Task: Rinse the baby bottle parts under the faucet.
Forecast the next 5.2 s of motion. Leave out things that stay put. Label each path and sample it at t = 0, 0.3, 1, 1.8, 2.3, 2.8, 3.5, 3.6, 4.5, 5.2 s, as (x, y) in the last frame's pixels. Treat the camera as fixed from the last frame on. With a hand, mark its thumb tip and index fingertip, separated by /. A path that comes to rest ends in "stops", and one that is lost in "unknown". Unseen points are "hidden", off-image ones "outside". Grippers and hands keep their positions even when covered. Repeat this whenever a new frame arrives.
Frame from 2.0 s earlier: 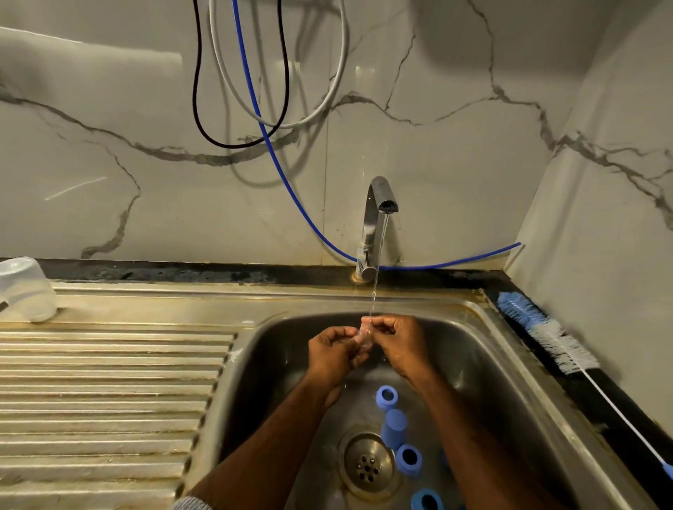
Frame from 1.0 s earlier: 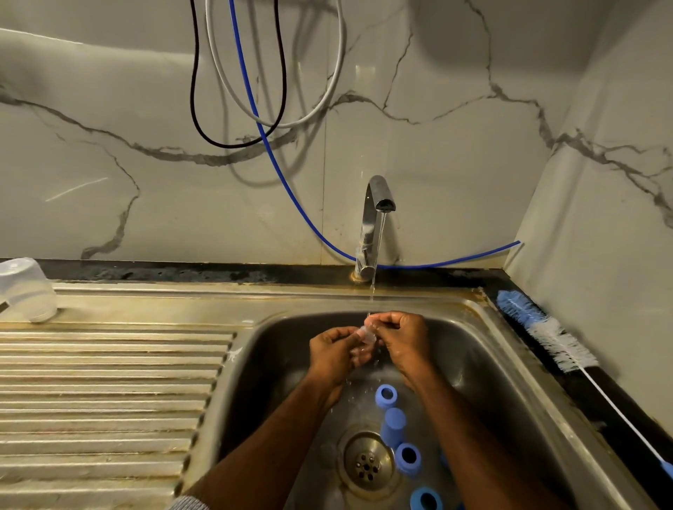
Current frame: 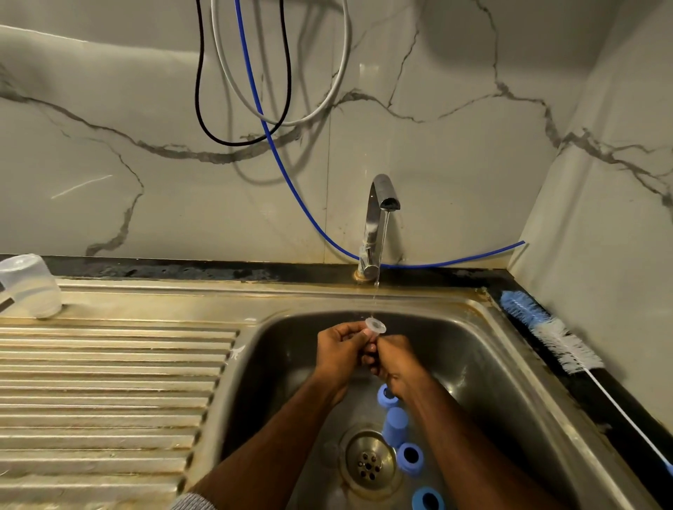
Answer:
clear silicone bottle nipple: (374, 328) (373, 330) (371, 332) (366, 334) (369, 338) (359, 353) (133, 303) (116, 298) (107, 310) (107, 310)
left hand: (367, 335)/(375, 330) (370, 337)/(372, 326) (369, 334)/(371, 336) (363, 341)/(367, 336) (363, 340)/(365, 333) (328, 328)/(333, 325) (66, 327)/(68, 329) (50, 333)/(52, 334) (263, 322)/(265, 325) (351, 367)/(352, 372)
right hand: (370, 340)/(363, 348) (370, 340)/(361, 351) (366, 316)/(366, 332) (358, 337)/(356, 325) (368, 335)/(358, 329) (349, 355)/(350, 348) (128, 308)/(128, 301) (111, 302)/(108, 297) (318, 356)/(309, 352) (371, 395)/(380, 392)

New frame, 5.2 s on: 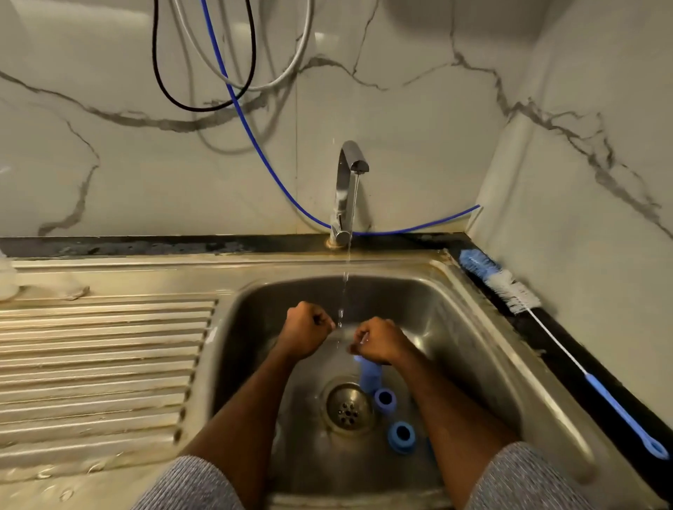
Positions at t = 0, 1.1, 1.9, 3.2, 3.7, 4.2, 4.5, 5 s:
blue bottle screw ring: (360, 356) (342, 322) (337, 292) (335, 289) (339, 295) (350, 303) (347, 292) (343, 281)
left hand: (328, 327)/(329, 331) (338, 332)/(337, 314) (340, 298)/(337, 285) (327, 280)/(342, 282) (346, 304)/(335, 279) (354, 310)/(352, 300) (350, 306)/(349, 282) (330, 295)/(335, 271)
right hand: (348, 350)/(356, 348) (345, 323)/(341, 311) (338, 278)/(335, 284) (338, 287)/(339, 287) (344, 283)/(337, 284) (348, 288)/(350, 294) (348, 283)/(352, 277) (347, 277)/(345, 275)

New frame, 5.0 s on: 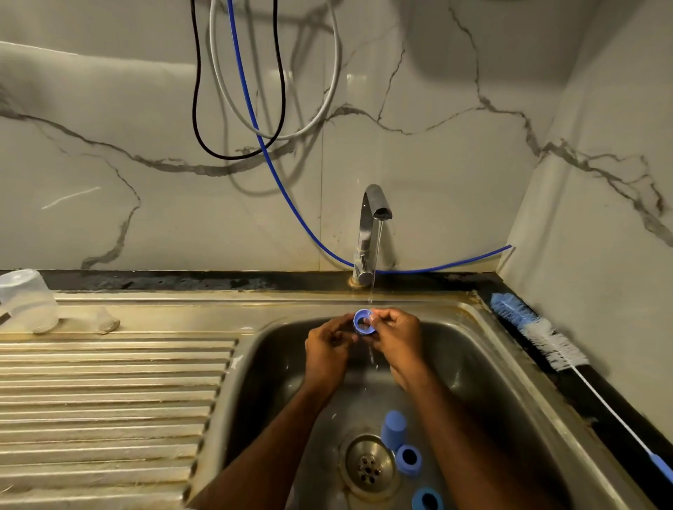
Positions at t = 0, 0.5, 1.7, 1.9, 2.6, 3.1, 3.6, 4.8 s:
blue bottle screw ring: (365, 322) (359, 333) (361, 334) (364, 341) (368, 337) (365, 340) (361, 345) (156, 322)
left hand: (351, 338)/(357, 313) (350, 333)/(355, 324) (358, 338)/(361, 325) (358, 343)/(369, 340) (361, 340)/(365, 321) (359, 330)/(369, 350) (355, 365)/(356, 328) (101, 350)/(101, 341)
right hand: (369, 319)/(367, 317) (367, 328)/(361, 332) (369, 340)/(359, 340) (372, 334)/(365, 343) (374, 344)/(364, 346) (380, 341)/(368, 355) (360, 361)/(367, 349) (147, 338)/(162, 295)

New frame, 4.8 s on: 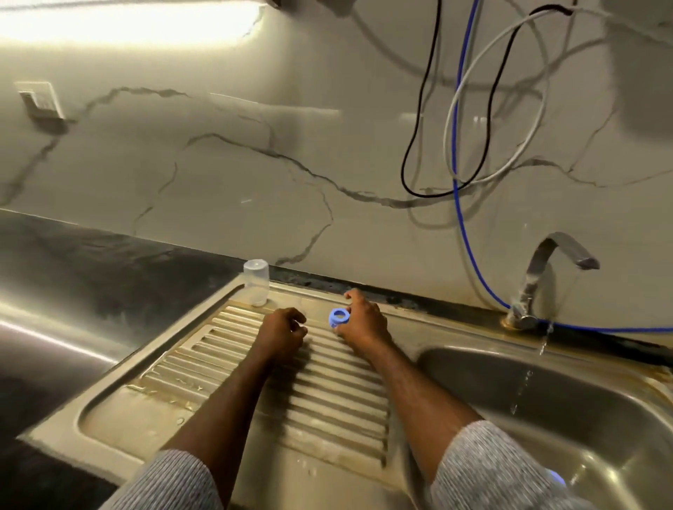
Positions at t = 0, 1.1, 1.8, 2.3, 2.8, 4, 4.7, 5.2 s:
blue cylindrical bottle cap: hidden (557, 493) (512, 387) (526, 385) (537, 376) (528, 383) (516, 391) (513, 419)
left hand: (303, 329)/(302, 322) (513, 417)/(517, 415) (513, 407)/(500, 381) (522, 381)/(528, 380) (525, 375)/(526, 374) (512, 370)/(525, 379) (489, 386)/(503, 384) (483, 392)/(497, 390)
right hand: (333, 328)/(345, 297) (553, 493)/(548, 467) (520, 389)/(521, 373) (535, 366)/(523, 351) (528, 369)/(531, 356) (530, 365)/(518, 357) (503, 401)/(507, 387) (506, 411)/(513, 412)

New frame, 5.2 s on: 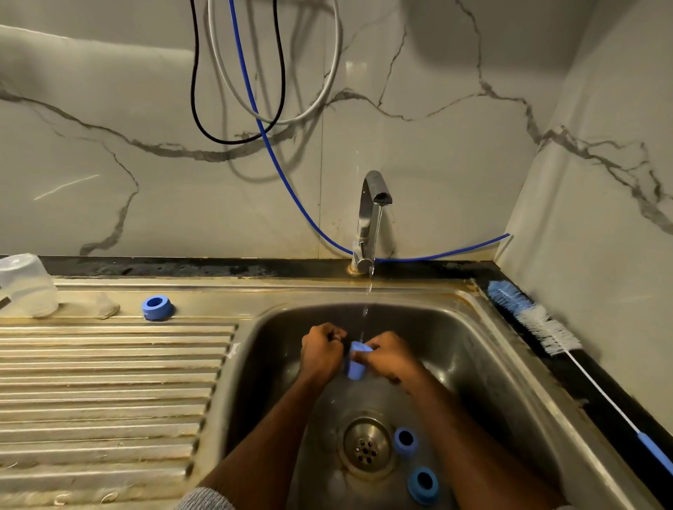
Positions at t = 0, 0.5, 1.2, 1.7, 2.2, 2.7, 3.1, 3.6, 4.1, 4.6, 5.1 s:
blue cylindrical bottle cap: (359, 360) (366, 345) (361, 344) (369, 341) (362, 336) (363, 338) (366, 331) (364, 328) (365, 333) (342, 329) (240, 295)
left hand: (333, 342)/(344, 337) (334, 344)/(346, 339) (340, 355)/(346, 347) (359, 339)/(359, 327) (353, 341)/(355, 329) (349, 359)/(349, 357) (346, 357)/(352, 363) (335, 347)/(343, 341) (329, 321)/(341, 312) (318, 324)/(325, 319) (182, 318)/(191, 316)
right hand: (354, 354)/(361, 352) (360, 359)/(359, 344) (352, 360)/(358, 340) (378, 331)/(365, 348) (366, 323)/(364, 347) (362, 353)/(364, 322) (355, 340)/(365, 319) (360, 345)/(363, 315) (357, 343)/(366, 319) (338, 343)/(347, 311) (239, 315)/(240, 277)

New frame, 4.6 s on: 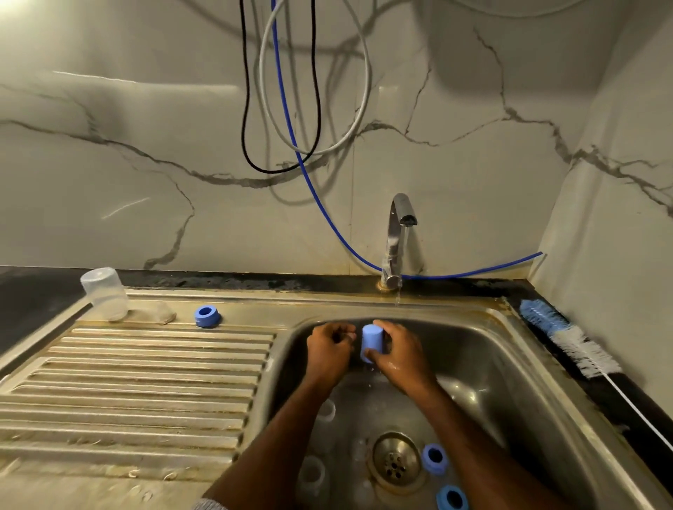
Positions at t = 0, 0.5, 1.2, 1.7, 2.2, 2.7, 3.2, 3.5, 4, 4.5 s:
blue cylindrical bottle cap: (372, 343) (279, 306) (255, 307) stops
small clear baby bottle: (325, 420) (325, 420) (325, 420) (327, 414) (390, 348) (405, 339) (393, 333) (374, 327) (383, 332) (382, 332)
left hand: (349, 336)/(355, 332) (229, 326)/(237, 324) (229, 336)/(234, 339) (308, 346)/(314, 349) (375, 365)/(370, 347) (392, 341)/(405, 354) (390, 347)/(386, 337) (353, 328)/(381, 340) (384, 342)/(374, 330) (385, 339)/(373, 333)
right hand: (367, 356)/(377, 325) (278, 325)/(279, 291) (288, 333)/(282, 320) (316, 432)/(308, 396) (402, 341)/(406, 331) (399, 320)/(402, 319) (405, 308)/(399, 318) (393, 315)/(380, 319) (400, 318)/(388, 326) (401, 311)/(387, 322)

